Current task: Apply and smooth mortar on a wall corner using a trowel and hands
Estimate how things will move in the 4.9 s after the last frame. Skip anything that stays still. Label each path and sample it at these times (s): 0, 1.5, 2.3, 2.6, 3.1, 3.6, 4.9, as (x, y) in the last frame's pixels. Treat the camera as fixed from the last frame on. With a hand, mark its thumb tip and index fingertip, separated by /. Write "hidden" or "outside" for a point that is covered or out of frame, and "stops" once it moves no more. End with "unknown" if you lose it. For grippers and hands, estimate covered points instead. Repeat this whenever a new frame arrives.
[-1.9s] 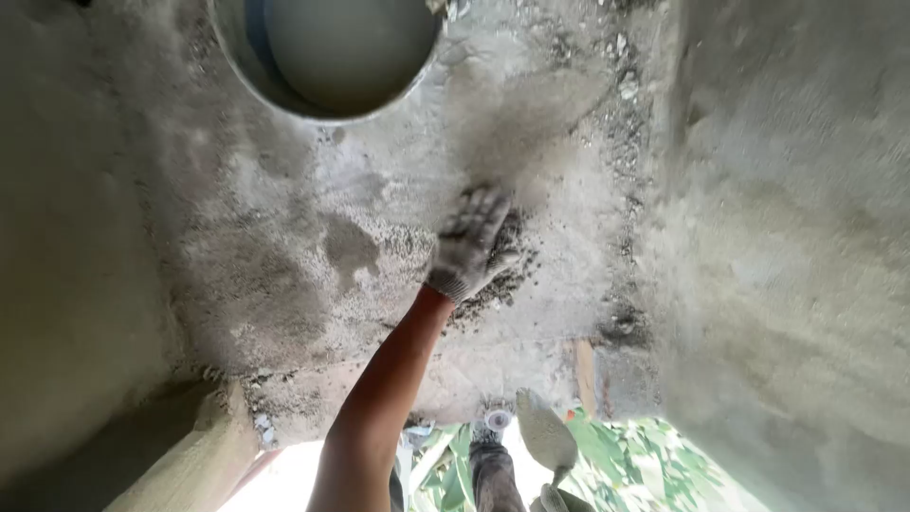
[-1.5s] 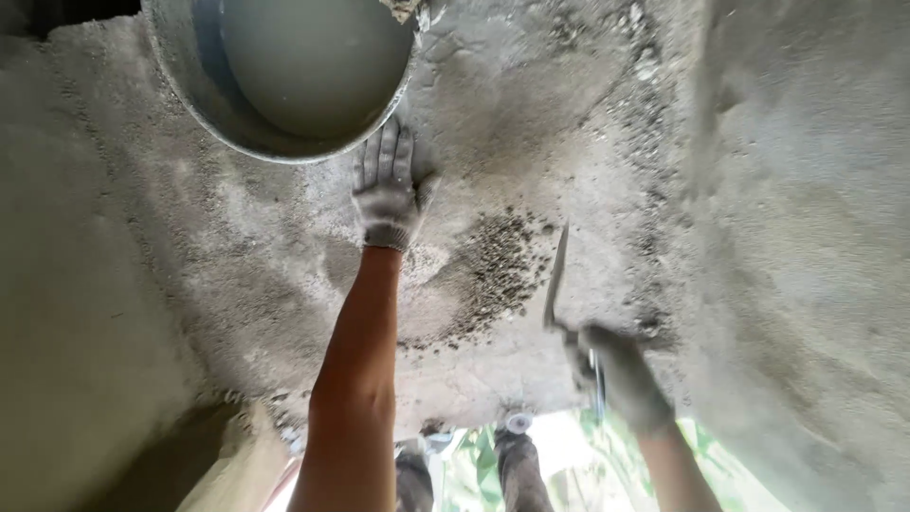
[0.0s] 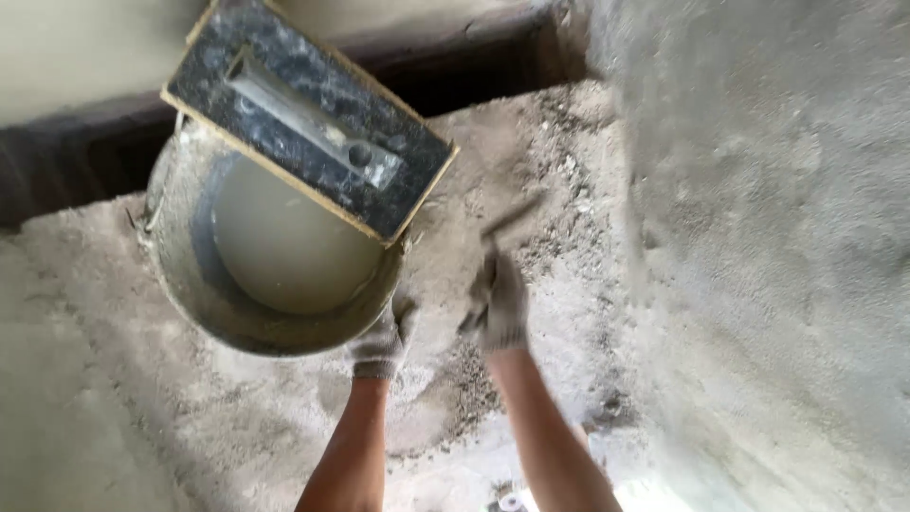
steel masonry trowel: (505, 225) (561, 109) (538, 157) (566, 196) (696, 167) (606, 130) (584, 132)
right hand: (502, 238)/(483, 269) (567, 143)/(548, 149) (549, 187)/(533, 204) (553, 230)/(541, 238) (582, 198)/(584, 220) (551, 184)/(555, 206) (543, 210)/(548, 223)

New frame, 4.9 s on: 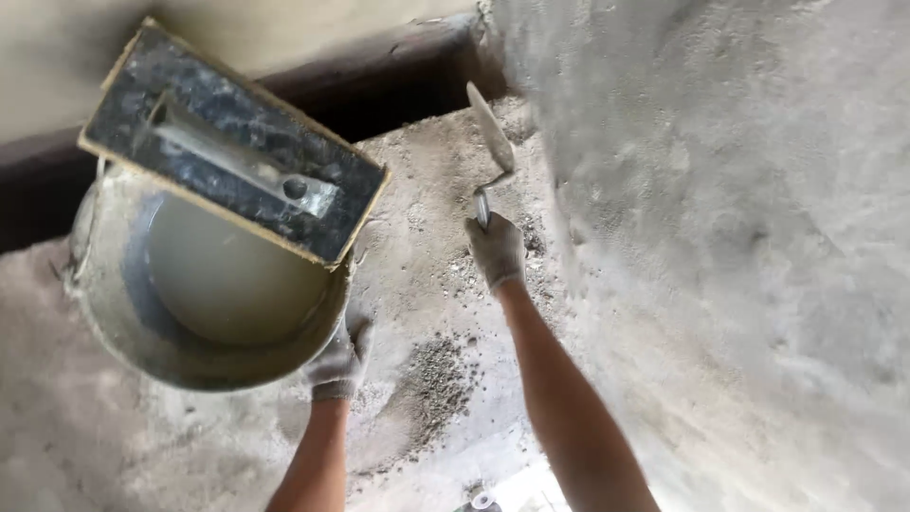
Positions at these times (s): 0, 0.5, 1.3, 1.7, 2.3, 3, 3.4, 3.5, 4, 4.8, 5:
steel masonry trowel: (496, 149) (508, 184) (493, 164) (535, 156) (510, 120) (514, 175) (521, 183) (504, 170) (511, 186) (478, 266) (447, 177)
right hand: (468, 225)/(475, 236) (479, 203)/(483, 206) (474, 218)/(483, 235) (481, 197)/(489, 208) (471, 191)/(475, 202) (491, 231)/(500, 242) (493, 231)/(498, 228) (495, 235)/(504, 239) (500, 264)/(514, 271) (475, 316)/(481, 324) (454, 209)/(444, 215)

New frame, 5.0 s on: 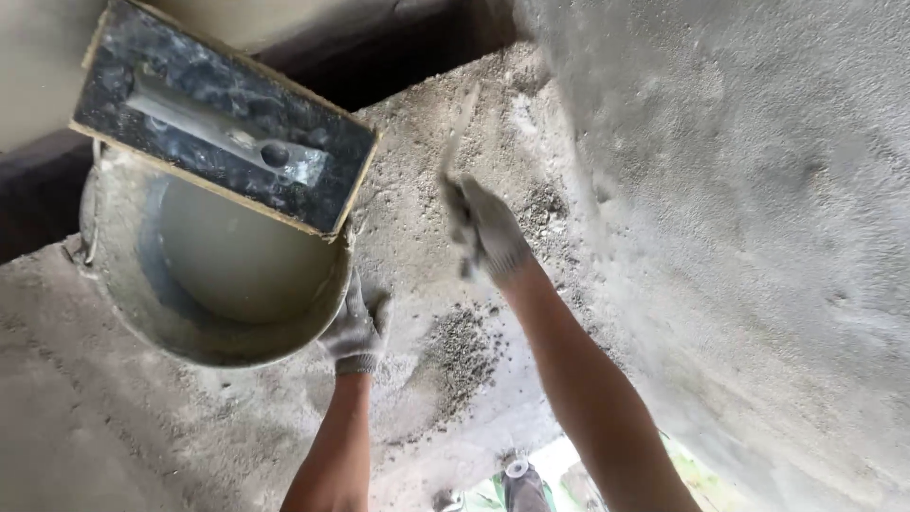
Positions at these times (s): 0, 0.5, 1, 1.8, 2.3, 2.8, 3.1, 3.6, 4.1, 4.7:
steel masonry trowel: (452, 154) (537, 235) (526, 220) (627, 382) (609, 347) (608, 344) (612, 346) (610, 342) (637, 324) (599, 314)
left hand: (389, 300)/(349, 268) (392, 306)/(349, 274) (403, 312)/(355, 277) (398, 317)/(352, 283) (406, 314)/(363, 280) (426, 334)/(380, 290) (464, 376)/(428, 325) (487, 407)/(448, 359) (430, 407)/(386, 363) (430, 421)/(398, 367)
right hand: (463, 188)/(450, 195) (519, 276)/(505, 283) (517, 271)/(501, 273) (590, 423)/(591, 441) (596, 409)/(606, 431) (598, 401)/(606, 410) (597, 402)/(598, 406) (594, 405)/(595, 406) (591, 383)/(597, 394) (581, 372)/(587, 379)

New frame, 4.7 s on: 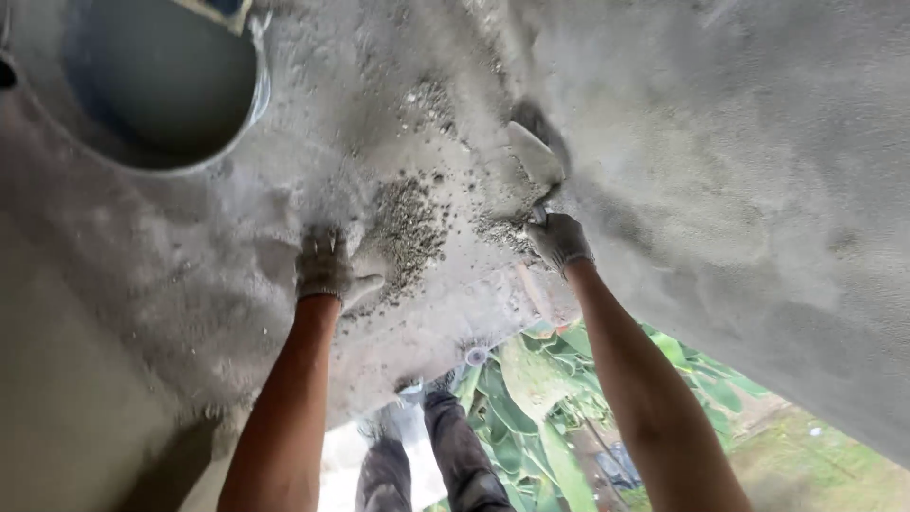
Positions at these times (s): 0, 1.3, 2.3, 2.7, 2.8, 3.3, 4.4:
steel masonry trowel: (539, 165) (595, 228) (549, 275) (558, 308) (528, 326) (550, 403) (566, 358)
right hand: (521, 225)/(531, 238) (553, 270)/(556, 284) (522, 325)/(530, 337) (531, 357)/(537, 367) (513, 380)/(523, 390) (557, 454)/(550, 455) (573, 402)/(563, 411)

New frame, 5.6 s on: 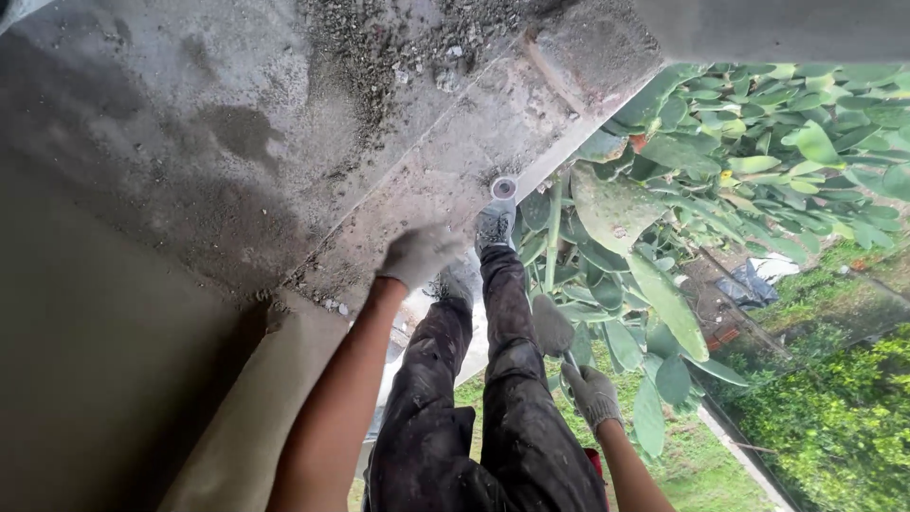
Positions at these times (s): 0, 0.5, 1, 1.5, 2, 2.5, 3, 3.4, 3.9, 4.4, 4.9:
steel masonry trowel: (555, 336) (557, 332) (552, 318) (533, 292) (523, 299) (518, 301) (500, 337) (491, 244) (280, 167) stops
crumpled mortar-stained plastic wad: (437, 243) (437, 243) (437, 243) (437, 243) (437, 243) (437, 243) (433, 243) (389, 316) (354, 349) (407, 374) (497, 471)
left hand: (463, 239)/(454, 238) (487, 168)/(482, 164) (478, 173)/(478, 161) (469, 187)/(468, 185) (422, 281)/(407, 272) (455, 343)/(452, 359) (435, 261)/(421, 242) (391, 321)/(388, 325) (342, 362)/(341, 347) (383, 394)/(377, 377) (474, 472)/(480, 451)
right hand: (564, 367)/(566, 388) (563, 375)/(560, 389) (560, 372)/(555, 383) (528, 359)/(532, 370) (527, 363)/(539, 367) (519, 360)/(527, 370) (492, 400)/(495, 413) (474, 320)/(484, 334) (304, 293)/(312, 254) (409, 409)/(435, 399) (502, 484)/(502, 484)

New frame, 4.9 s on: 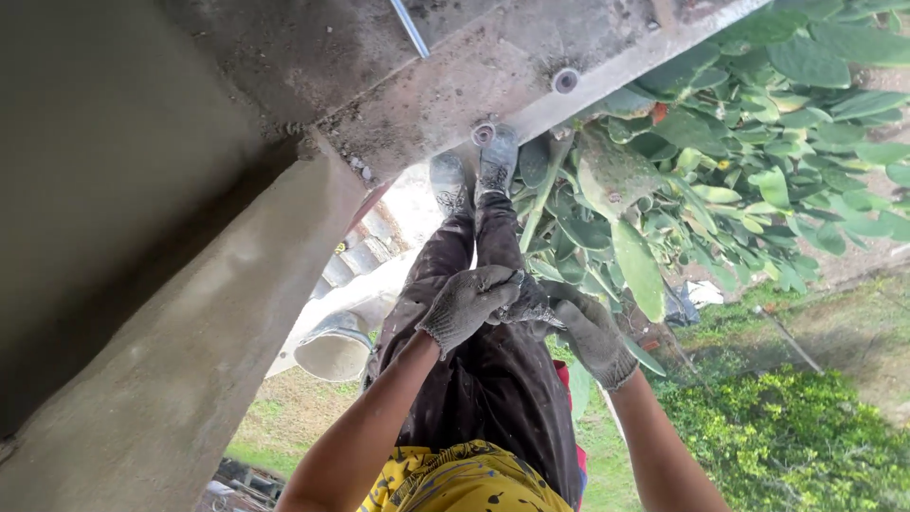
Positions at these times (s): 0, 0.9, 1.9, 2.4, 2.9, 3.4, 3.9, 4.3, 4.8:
crumpled mortar-stained plastic wad: (529, 302) (577, 364) (585, 345) (583, 366) (581, 389) (588, 387) (604, 397) (598, 367) (618, 379)
left hand: (519, 287)/(522, 278) (595, 359)/(592, 355) (617, 354)/(600, 317) (590, 325)/(580, 325) (613, 357)/(600, 357) (619, 357)/(609, 350) (623, 343)/(618, 337) (613, 383)/(626, 352) (626, 364)/(621, 351)
right hand: (540, 303)/(537, 306) (598, 359)/(591, 356) (559, 347)/(553, 362) (599, 376)/(583, 406) (589, 370)/(588, 382) (598, 376)/(598, 390) (618, 373)/(608, 386) (607, 365)/(591, 379) (621, 382)/(617, 423)

